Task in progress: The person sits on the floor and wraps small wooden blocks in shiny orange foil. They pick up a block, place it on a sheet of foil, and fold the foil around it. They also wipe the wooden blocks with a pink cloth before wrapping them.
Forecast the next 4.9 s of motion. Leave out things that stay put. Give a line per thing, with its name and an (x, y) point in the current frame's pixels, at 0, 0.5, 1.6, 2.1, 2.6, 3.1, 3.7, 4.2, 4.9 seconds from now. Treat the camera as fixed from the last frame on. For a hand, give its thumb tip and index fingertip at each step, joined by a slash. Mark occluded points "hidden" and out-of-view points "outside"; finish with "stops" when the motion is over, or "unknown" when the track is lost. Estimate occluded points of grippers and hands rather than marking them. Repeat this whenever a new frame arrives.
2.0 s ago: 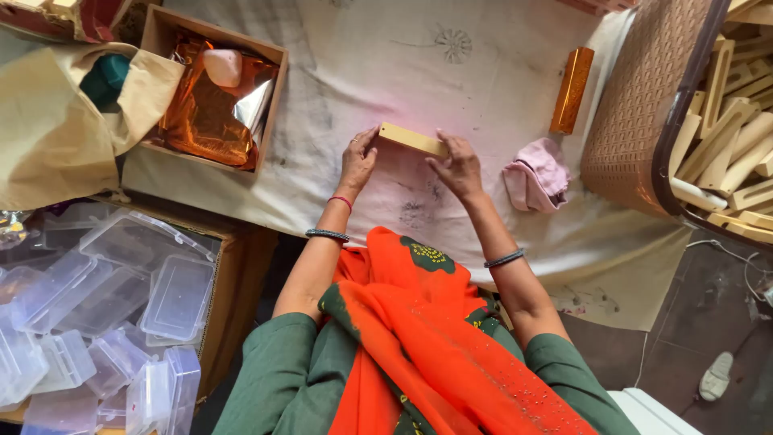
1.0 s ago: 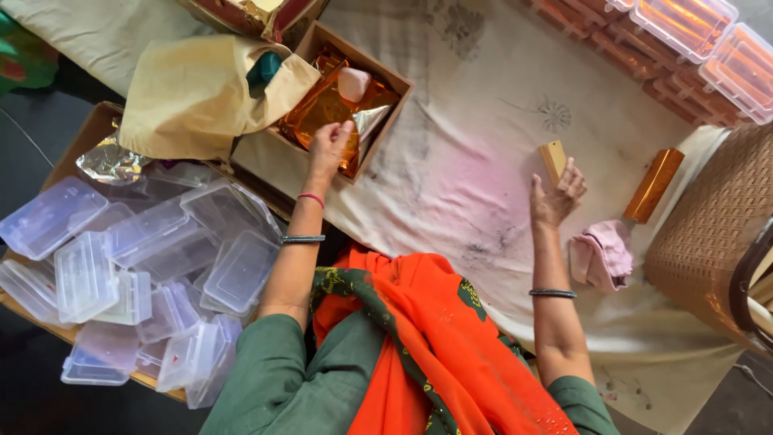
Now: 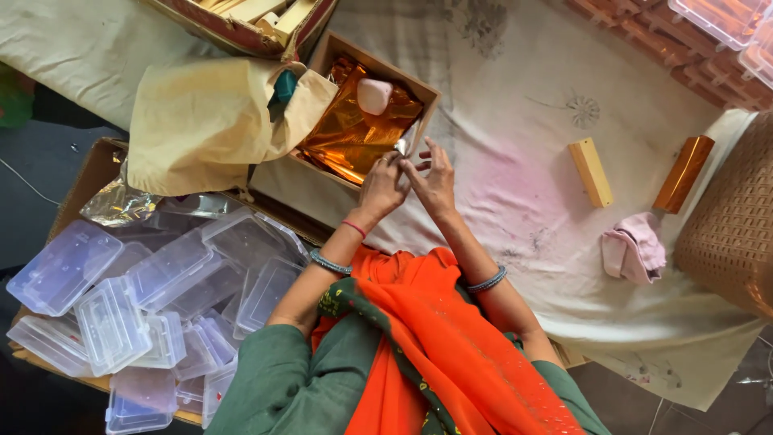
orange and silver foil sheet: (374, 139) (380, 140) (371, 134) (355, 138) (345, 127) (304, 106) (443, 178) (507, 194) (510, 189)
pale pink stone weight: (373, 95) (373, 95) (373, 95) (364, 97) (382, 116) (373, 137) (386, 141) stops
left hand: (410, 181)/(403, 156) (405, 172)/(400, 150) (379, 147)/(367, 128) (372, 142)/(369, 125) (353, 131)/(352, 125) (308, 114)/(311, 98) (437, 170)/(449, 165) (506, 190)/(523, 181) (489, 185)/(492, 185)
right hand: (400, 163)/(424, 137) (426, 161)/(422, 164) (413, 150)/(428, 119) (368, 120)/(358, 84) (373, 132)/(379, 91) (371, 157)/(367, 122) (502, 182)/(476, 168) (547, 213)/(524, 198) (545, 196)/(544, 196)

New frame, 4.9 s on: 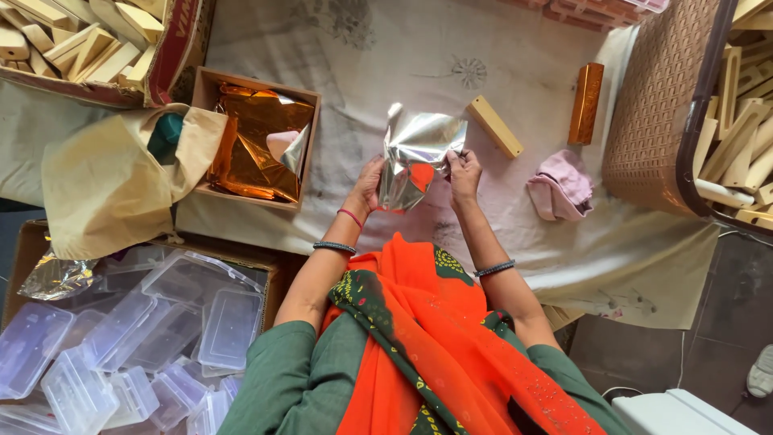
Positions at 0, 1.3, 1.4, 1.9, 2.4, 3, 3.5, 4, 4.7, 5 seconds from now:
small wooden block: (495, 127) (495, 127) (495, 127) (495, 127) (495, 127) (495, 127) (495, 127) (489, 122) (492, 126) (428, 196)
left hand: (391, 156)/(396, 155) (399, 174)/(398, 169) (399, 174)/(398, 167) (378, 145)/(375, 128) (421, 167)/(434, 146) (425, 170)/(432, 146) (433, 179)/(433, 144) (431, 180)/(430, 143) (428, 184)/(426, 150) (424, 179)/(428, 145)
right hand: (451, 151)/(451, 152) (443, 175)/(459, 145) (444, 178)/(454, 151) (431, 187)/(448, 157) (433, 187)/(449, 157) (436, 206)/(434, 192) (460, 191)/(460, 184) (490, 130)/(499, 106) (490, 143)/(501, 123) (440, 203)/(441, 184)

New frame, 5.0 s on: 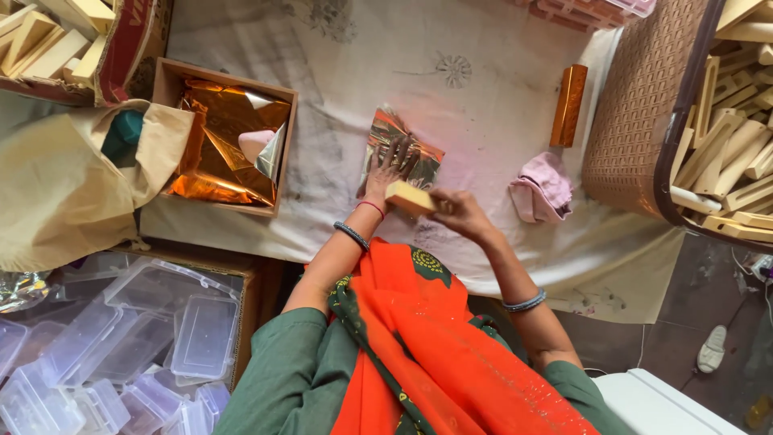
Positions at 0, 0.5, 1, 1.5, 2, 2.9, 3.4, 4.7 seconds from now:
small wooden block: (417, 201) (409, 144) (409, 128) (407, 129) (405, 134) (408, 138) stops
left hand: (412, 182)/(417, 149) (416, 191)/(412, 158) (418, 187)/(418, 150) (411, 190)/(414, 156) (409, 190)/(416, 161) (412, 194)/(413, 162) (413, 193)/(415, 160) (385, 108)/(395, 99)
right hand: (430, 213)/(432, 192) (420, 157)/(422, 135) (422, 140)/(420, 125) (421, 142)/(420, 126) (413, 145)/(416, 130) (432, 119)/(440, 100) (431, 122)/(432, 117) (421, 154)/(425, 143)

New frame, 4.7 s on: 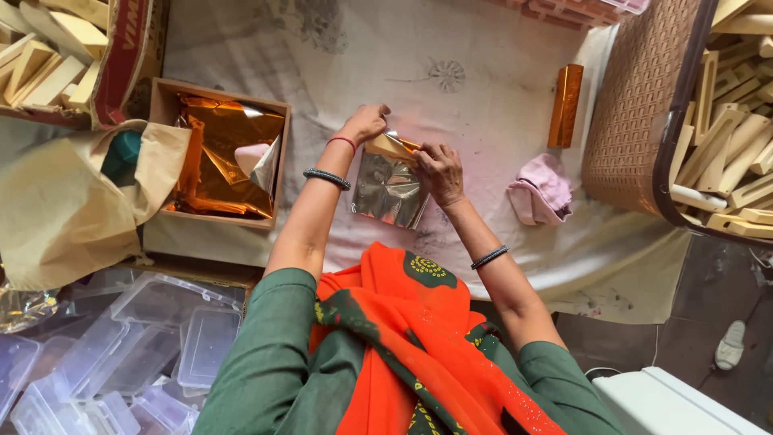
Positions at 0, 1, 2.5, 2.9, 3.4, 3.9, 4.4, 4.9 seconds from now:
orange and silver foil sheet: (394, 179) (388, 174) (394, 167) (402, 153) (397, 155) (393, 154) (394, 157) (395, 169)
left hand: (376, 120)/(386, 110) (362, 135)/(363, 135) (383, 156)/(393, 141) (381, 156)/(391, 139) (378, 162)/(390, 140) (369, 188)/(345, 162) (370, 182)/(362, 181) (366, 183)/(366, 181)
right hand: (412, 165)/(416, 154) (418, 163)/(413, 152) (419, 162)/(416, 151) (458, 165)/(462, 162) (415, 151)/(425, 146) (414, 151)/(418, 140) (414, 157)/(418, 146) (415, 163)/(419, 147)

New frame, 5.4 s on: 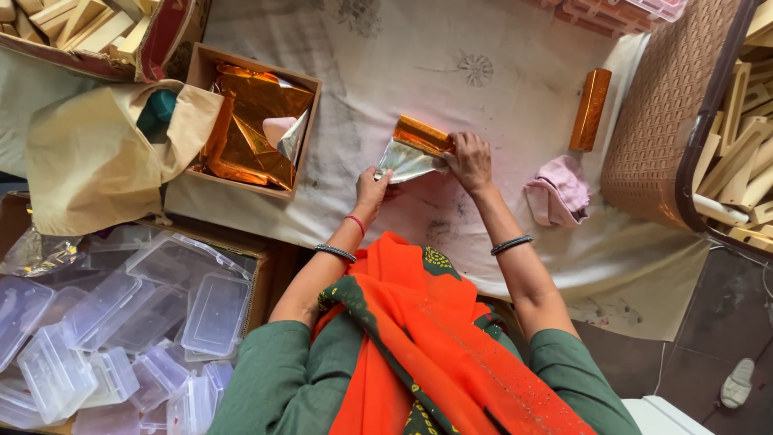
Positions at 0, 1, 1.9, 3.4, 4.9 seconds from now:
small wooden block: (426, 137) (427, 142) (428, 137) (427, 158) (415, 156)
orange and silver foil sheet: (418, 149) (423, 158) (424, 154) (423, 171) (414, 163)
left hand: (391, 169)/(390, 173) (412, 147)/(420, 125) (406, 142)/(412, 121) (407, 143)/(411, 140) (378, 158)/(374, 128)
right hand: (442, 155)/(449, 137) (437, 160)/(446, 140) (446, 157)/(449, 135) (445, 182)/(444, 153) (429, 175)/(437, 161)

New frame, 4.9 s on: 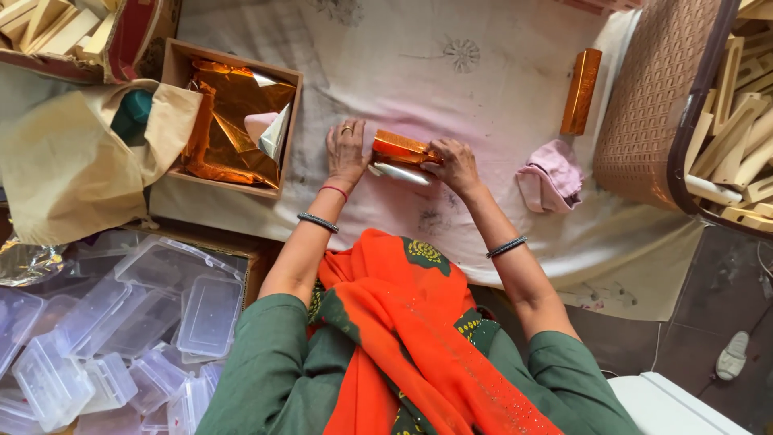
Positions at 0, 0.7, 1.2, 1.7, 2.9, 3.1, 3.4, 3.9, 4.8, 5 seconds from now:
small wooden block: (406, 149) (408, 156) (410, 161) (410, 165) (399, 181) (405, 177) (447, 136) (556, 80) (574, 79) (574, 77)
orange and silver foil sheet: (405, 156) (408, 162) (410, 163) (410, 165) (399, 181) (405, 177) (447, 136) (556, 80) (574, 79) (574, 77)
left hand: (368, 152)/(363, 120) (396, 157)/(397, 129) (397, 159)/(397, 139) (392, 168)/(391, 151) (375, 185)/(378, 163) (373, 188)/(367, 147) (373, 207)/(363, 172) stops
right hand: (421, 167)/(429, 153) (423, 170)/(427, 160) (425, 165)/(431, 154) (422, 176)/(430, 165) (419, 198)/(424, 176) (423, 196)/(427, 178) (454, 164)/(467, 150) (539, 105)/(568, 97) (534, 116)/(545, 95) (537, 110)/(552, 90)

